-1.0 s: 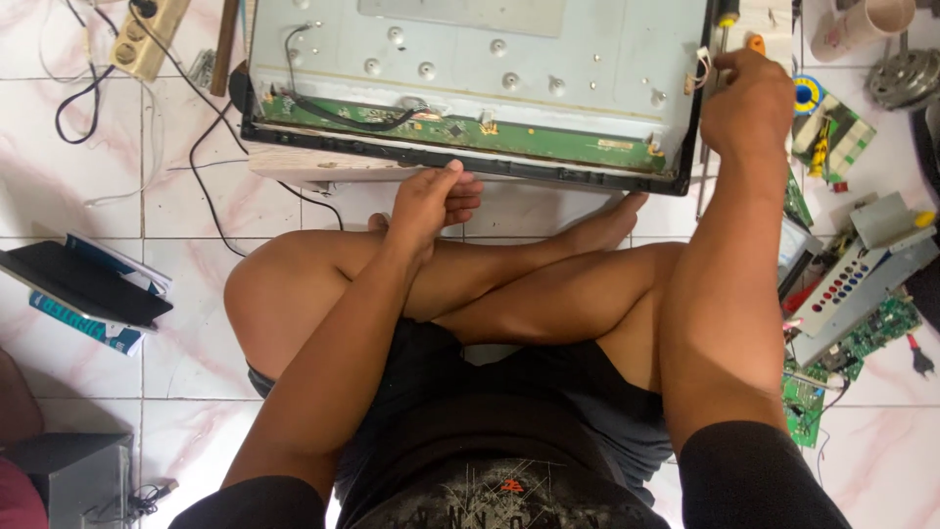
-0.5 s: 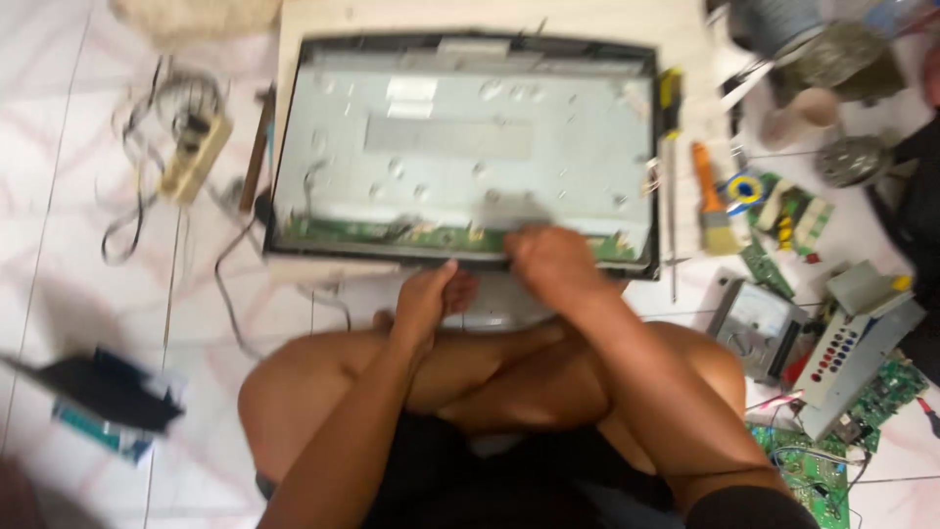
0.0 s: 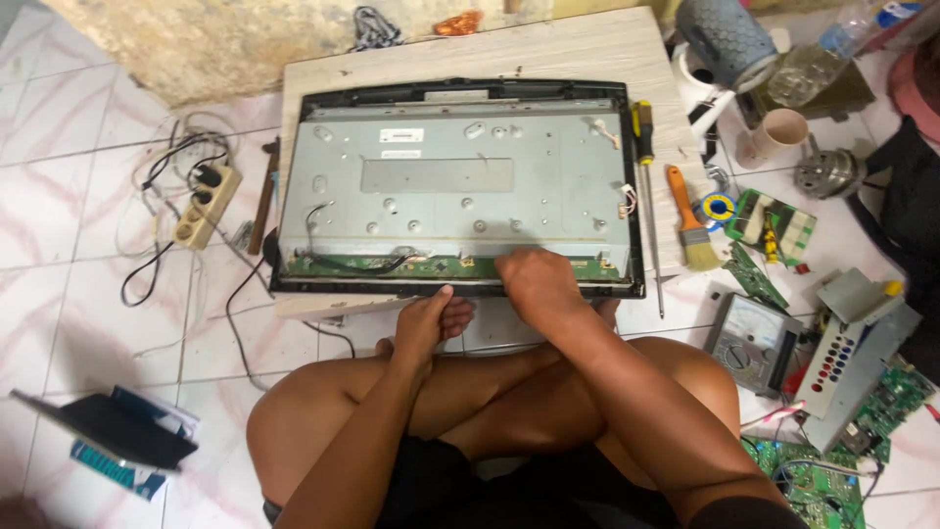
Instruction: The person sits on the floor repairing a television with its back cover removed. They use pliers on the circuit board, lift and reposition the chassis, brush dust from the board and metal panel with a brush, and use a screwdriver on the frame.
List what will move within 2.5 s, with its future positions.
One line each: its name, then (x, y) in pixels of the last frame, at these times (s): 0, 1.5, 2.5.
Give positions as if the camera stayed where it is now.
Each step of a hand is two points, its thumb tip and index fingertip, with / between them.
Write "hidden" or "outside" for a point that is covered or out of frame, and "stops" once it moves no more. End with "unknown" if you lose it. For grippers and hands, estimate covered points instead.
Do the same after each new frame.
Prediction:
open television chassis with black frame: (458, 190) (451, 199) (432, 230)
left hand: (447, 289)/(462, 303) (442, 306)/(472, 289) (334, 302)/(381, 267)
right hand: (516, 277)/(511, 275) (510, 283)/(508, 284) (547, 242)/(541, 236)

